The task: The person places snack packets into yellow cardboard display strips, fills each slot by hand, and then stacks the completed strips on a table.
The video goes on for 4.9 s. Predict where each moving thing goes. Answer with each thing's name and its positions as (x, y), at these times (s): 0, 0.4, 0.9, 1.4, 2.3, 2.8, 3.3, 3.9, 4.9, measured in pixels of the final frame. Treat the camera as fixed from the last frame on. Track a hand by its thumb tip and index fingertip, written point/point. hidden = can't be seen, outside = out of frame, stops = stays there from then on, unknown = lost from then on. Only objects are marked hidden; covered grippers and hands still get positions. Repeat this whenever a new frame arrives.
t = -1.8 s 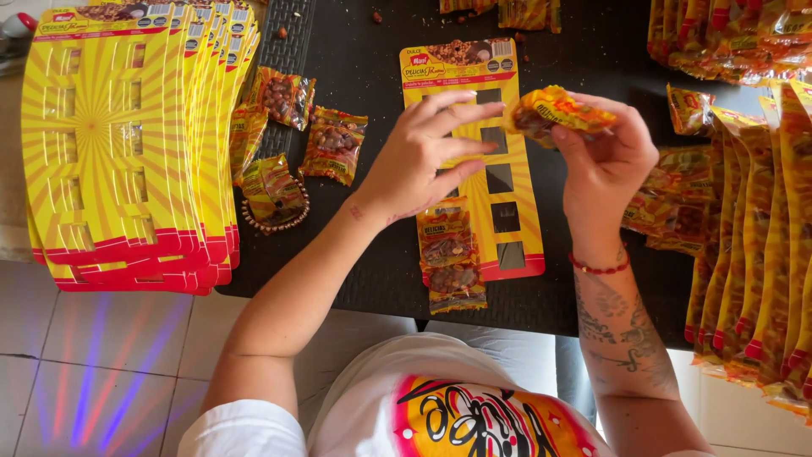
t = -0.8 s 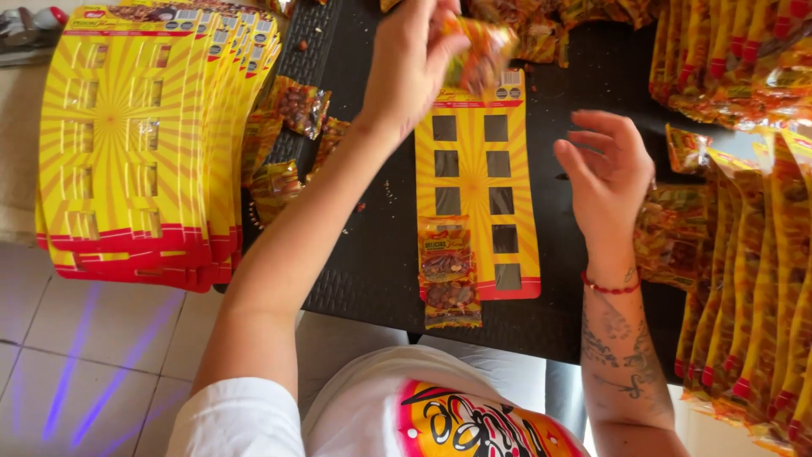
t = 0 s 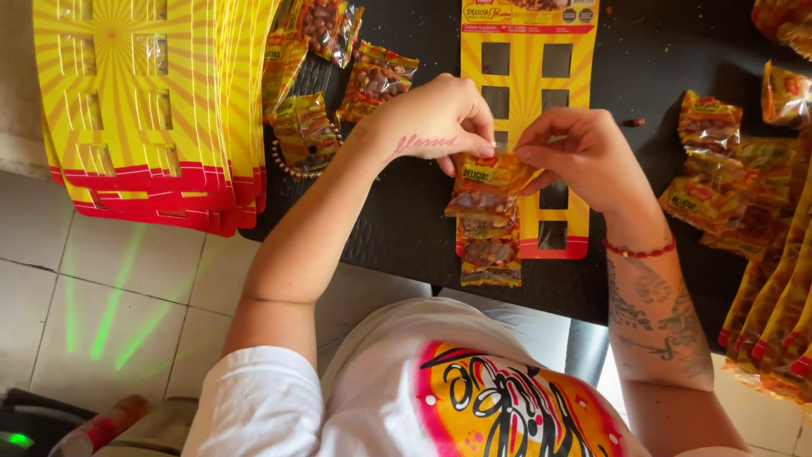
yellow peanut packet: (487, 185) (490, 161) (486, 143) (485, 152) stops
yellow peanut packet: hidden hidden hidden outside (553, 70) (537, 98) (492, 131) (487, 101) (483, 106)
left hand: (494, 158)/(487, 160) (463, 124)/(444, 141) (476, 100)/(469, 92) (490, 119)/(501, 121) (526, 85)/(515, 48) (537, 90)/(538, 77) (503, 97)/(487, 100) (464, 56)/(459, 55) (494, 32)/(490, 47)
right hand: (519, 153)/(521, 151) (513, 126)/(516, 131) (617, 36)/(610, 27) outside (607, 68)/(610, 72) (657, 52)/(621, 87) (531, 102)/(536, 98) (515, 65)/(520, 67) (521, 44)/(524, 38)

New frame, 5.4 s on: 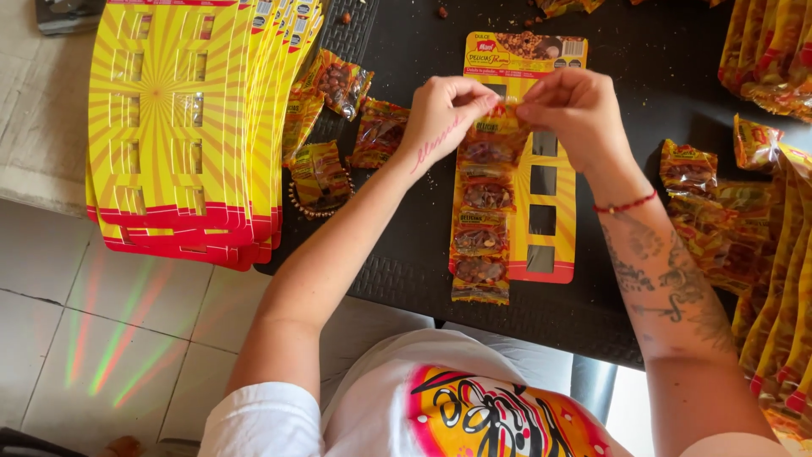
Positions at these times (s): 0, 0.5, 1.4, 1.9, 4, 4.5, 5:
yellow peanut packet: (491, 137) (490, 94) (488, 99) stops
yellow peanut packet: hidden hidden outside (684, 40) (529, 287) stops
yellow peanut packet: hidden hidden hidden hidden hidden (655, 89) (549, 226)
left hand: (500, 101)/(498, 109) (451, 65)/(470, 55) (526, 170)/(537, 120) (507, 264)/(519, 204) (555, 335)/(540, 269) (581, 233)/(596, 192) (563, 191)/(551, 192)
right hand: (516, 111)/(526, 103) (524, 74)/(523, 67) (545, 4)/outside (719, 31)/(714, 56) unknown

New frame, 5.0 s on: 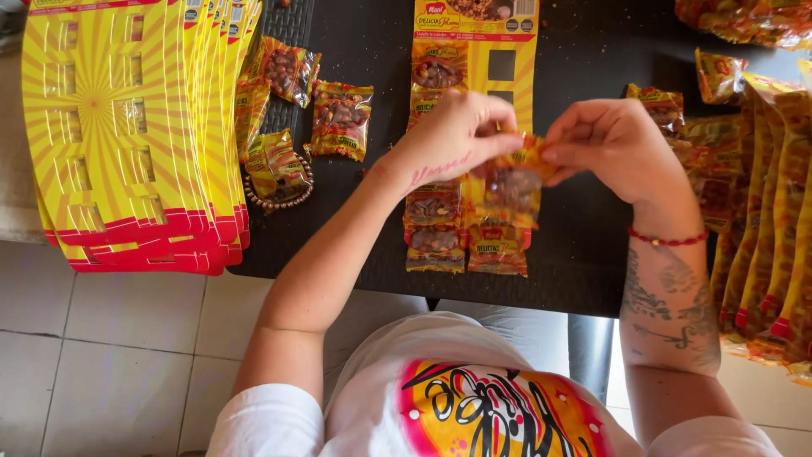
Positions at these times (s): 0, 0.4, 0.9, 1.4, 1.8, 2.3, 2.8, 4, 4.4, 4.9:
yellow peanut packet: (510, 184) (499, 199) (508, 181) (504, 190) (499, 200) stops
yellow peanut packet: hidden hidden hidden outside (545, 99) (546, 132) (541, 123) (503, 161) (509, 156) (498, 155)
left hand: (522, 147)/(511, 150) (481, 167)/(474, 166) (512, 224)/(516, 190) (547, 176)/(545, 141) (538, 150)/(536, 108) (541, 145)/(538, 114) (532, 128)/(519, 110) (488, 120)/(491, 122) (519, 158)/(504, 149) (546, 199)/(542, 146)
right hand: (544, 155)/(548, 148) (519, 181)/(526, 176) (589, 18)/(582, 16) outside (588, 61)/(609, 59) (555, 109)/(602, 92) (643, 34)/(660, 58) (518, 132)/(541, 114) (529, 108)/(537, 94) outside

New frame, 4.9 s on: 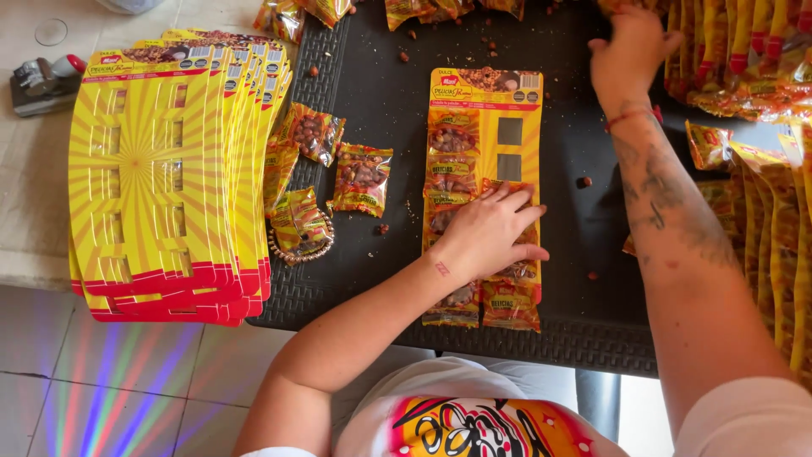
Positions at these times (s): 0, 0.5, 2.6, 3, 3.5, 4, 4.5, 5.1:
yellow cardboard display strip: (483, 185) (483, 185) (483, 185) (483, 185) (483, 185) (483, 185) (482, 190) (502, 272)
yellow peanut packet: (452, 305) (452, 305) (452, 305) (452, 305) (452, 305) (452, 305) (452, 305) (490, 348)
yellow peanut packet: (446, 261) (446, 261) (446, 261) (446, 261) (446, 261) (446, 261) (446, 261) (484, 312)
yellow peanut packet: (443, 217) (443, 217) (443, 217) (443, 217) (443, 217) (443, 217) (443, 217) (474, 273)
yellow peanut packet: (450, 176) (450, 176) (450, 176) (450, 176) (450, 176) (450, 176) (450, 176) (499, 264)
yellow peanut packet: (453, 133) (453, 133) hidden hidden hidden hidden hidden (467, 212)
yellow peanut packet: (511, 305) (511, 305) (511, 305) (511, 305) (511, 305) (511, 305) (511, 305) (520, 380)
yellow peanut packet: (515, 268) (515, 268) (515, 268) (515, 268) (515, 268) (515, 268) (530, 303) (550, 350)
yellow peanut packet: (507, 203) (507, 203) (507, 203) (507, 203) (507, 203) (507, 203) (524, 248) (548, 311)
yellow peanut packet: (624, 8) (508, 159) (505, 176) (505, 176) (505, 176) (505, 176) (518, 215) (538, 271)
yellow peanut packet: hidden hidden hidden (554, 78) (535, 134) (506, 134) (508, 133) (512, 209)
left hand: (550, 255)/(545, 205) (512, 145)/(514, 150) (532, 105)/(528, 58) (562, 87)/(558, 50) (553, 101)/(557, 94) (477, 102)/(495, 102) (493, 108)/(475, 75) (461, 283)/(445, 310)
right hand: (600, 41)/(606, 20) (539, 181)/(539, 189) unknown

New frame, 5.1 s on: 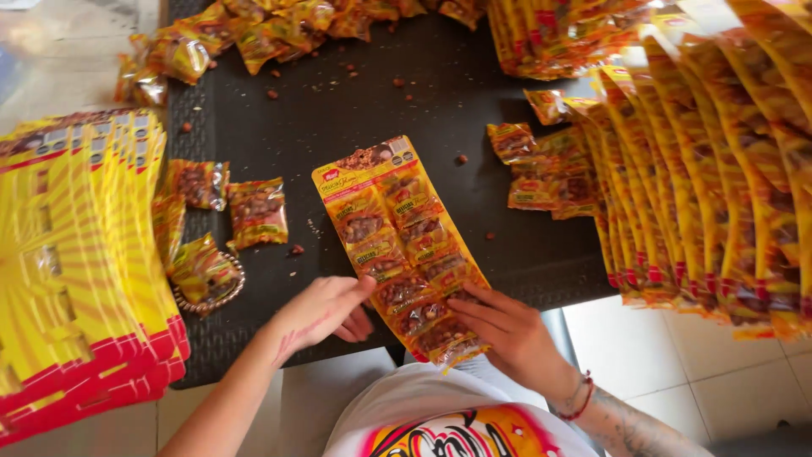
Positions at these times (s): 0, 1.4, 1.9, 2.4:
yellow cardboard display strip: (403, 251) outside hidden hidden
right hand: (481, 327)/(457, 316) outside unknown

